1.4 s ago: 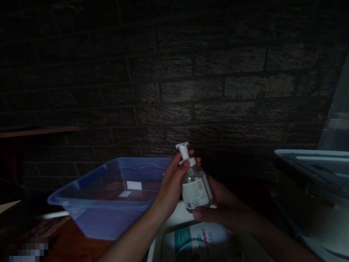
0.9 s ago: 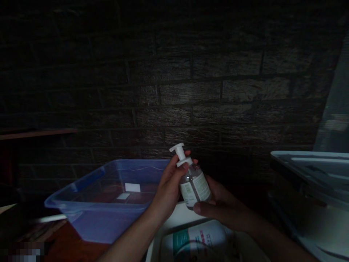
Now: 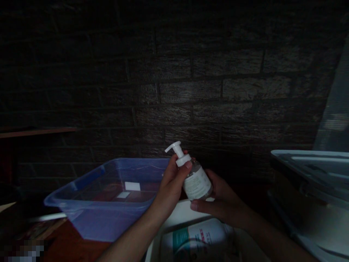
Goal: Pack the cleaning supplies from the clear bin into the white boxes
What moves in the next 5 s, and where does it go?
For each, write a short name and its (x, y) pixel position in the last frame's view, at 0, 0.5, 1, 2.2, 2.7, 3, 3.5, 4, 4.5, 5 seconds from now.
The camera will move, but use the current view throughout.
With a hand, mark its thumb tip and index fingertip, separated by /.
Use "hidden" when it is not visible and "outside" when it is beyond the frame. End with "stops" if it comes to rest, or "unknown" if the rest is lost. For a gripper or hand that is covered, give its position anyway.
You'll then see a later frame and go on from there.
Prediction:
clear pump soap bottle: (194, 177) (191, 178) (191, 179) (192, 180) (193, 178) (192, 181) (198, 186) (202, 188) (188, 182) (185, 179)
left hand: (191, 160)/(187, 152) (187, 159)/(186, 152) (189, 162)/(187, 155) (187, 159)/(189, 157) (187, 160)/(190, 155) (188, 160)/(189, 156) (203, 178)/(206, 172) (210, 190)/(216, 186) (180, 154)/(183, 152) (176, 153)/(184, 157)
right hand: (193, 207)/(192, 176) (193, 207)/(190, 178) (193, 210)/(189, 179) (192, 214)/(188, 178) (193, 208)/(191, 178) (192, 214)/(187, 179) (194, 217)/(190, 176) (194, 216)/(189, 186) (197, 218)/(185, 179) (193, 200)/(191, 193)

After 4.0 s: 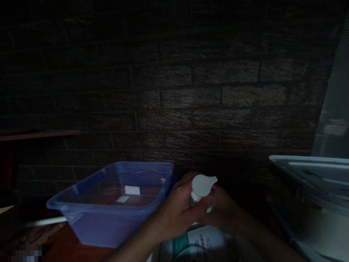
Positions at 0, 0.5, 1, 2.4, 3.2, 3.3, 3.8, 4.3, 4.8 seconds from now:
clear pump soap bottle: (202, 192) (189, 186) (186, 183) (196, 195) (178, 188) (175, 197) (196, 248) outside outside
left hand: (210, 194)/(215, 190) (181, 158)/(184, 156) (177, 157)/(184, 161) (204, 179)/(202, 168) (195, 197)/(185, 177) (189, 205)/(183, 182) outside/(193, 219) outside/(203, 250) outside/(216, 245)
right hand: (194, 220)/(189, 190) (197, 221)/(186, 183) (193, 204)/(191, 197) (198, 204)/(194, 181) (210, 188)/(206, 178) (218, 191)/(212, 189) (224, 211)/(213, 184) outside/(205, 241) outside/(211, 254)

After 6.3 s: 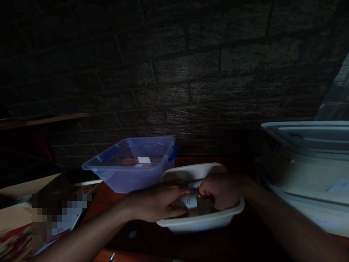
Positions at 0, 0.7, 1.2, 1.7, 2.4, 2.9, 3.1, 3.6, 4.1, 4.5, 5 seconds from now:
clear pump soap bottle: (195, 205) (197, 196) stops
white storage box: (199, 202) (199, 202) (203, 198) (205, 195) (204, 195) (204, 194) (204, 194) (203, 193) (202, 194) (201, 194) (207, 206)
left hand: (188, 215)/(197, 201) (168, 191)/(178, 179) (172, 185)/(182, 175) (175, 184)/(184, 174) (179, 182)/(180, 167) (178, 181)/(180, 167) (178, 181)/(179, 167) (177, 181)/(179, 168) (178, 180)/(180, 168) (172, 182)/(176, 168) (174, 180)/(176, 168)
right hand: (220, 206)/(214, 208) (207, 164)/(207, 162) (220, 165)/(218, 168) unknown

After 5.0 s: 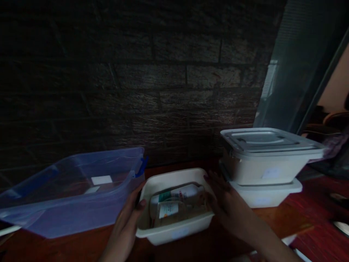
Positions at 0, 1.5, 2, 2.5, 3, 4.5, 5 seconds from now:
white storage box: (176, 207) (176, 207) (176, 207) (176, 207) (176, 207) (185, 215) (180, 221)
white box lid with gray handle: hidden hidden hidden (167, 188) (160, 189) (183, 191) (179, 197)
left hand: (144, 200)/(146, 184) (141, 222)/(142, 197) (117, 249)/(117, 218) outside/(94, 193) (116, 190)/(120, 173) (154, 202)/(154, 187) (144, 209)/(137, 194)

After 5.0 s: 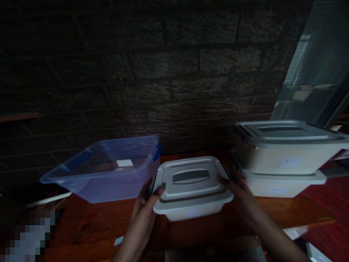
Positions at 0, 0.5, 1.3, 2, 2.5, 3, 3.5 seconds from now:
left hand: (161, 185)/(154, 174) (160, 188)/(153, 176) (164, 189)/(157, 174) (164, 189)/(157, 172) (163, 191)/(162, 172) (161, 184)/(164, 171) (163, 170)/(168, 167)
right hand: (224, 177)/(224, 162) (222, 178)/(224, 161) (224, 182)/(224, 164) (222, 176)/(223, 160) (222, 177)/(220, 162) (223, 172)/(217, 160) (217, 162)/(210, 157)

